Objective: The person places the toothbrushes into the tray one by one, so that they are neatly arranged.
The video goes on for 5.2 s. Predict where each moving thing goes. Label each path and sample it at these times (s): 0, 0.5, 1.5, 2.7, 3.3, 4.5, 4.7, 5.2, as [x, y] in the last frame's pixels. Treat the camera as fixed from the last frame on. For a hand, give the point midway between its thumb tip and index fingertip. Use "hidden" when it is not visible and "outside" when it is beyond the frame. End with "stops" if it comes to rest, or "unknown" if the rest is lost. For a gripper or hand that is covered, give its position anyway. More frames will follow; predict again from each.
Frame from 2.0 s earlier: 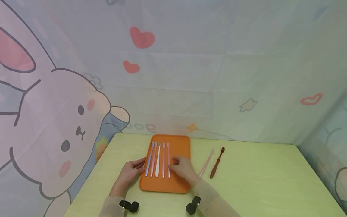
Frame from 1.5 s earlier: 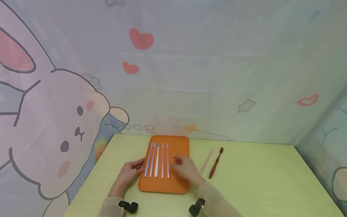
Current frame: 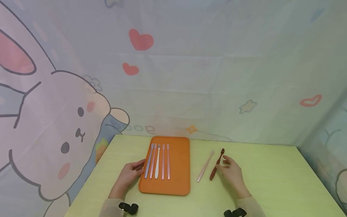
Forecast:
reddish-brown toothbrush: [217, 164] [217, 164] [221, 166] [224, 169] [223, 168] [200, 164] [195, 162] [185, 163]
right hand: [216, 157] [216, 158] [220, 159] [220, 164] [218, 163] [197, 158] [192, 157] [182, 157]

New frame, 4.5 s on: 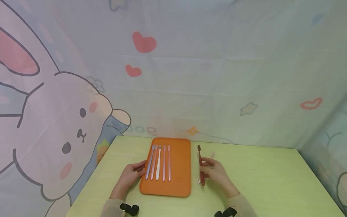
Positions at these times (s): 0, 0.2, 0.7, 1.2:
reddish-brown toothbrush: [201, 165] [196, 163] [185, 164] hidden
right hand: [198, 160] [193, 158] [183, 159] unknown

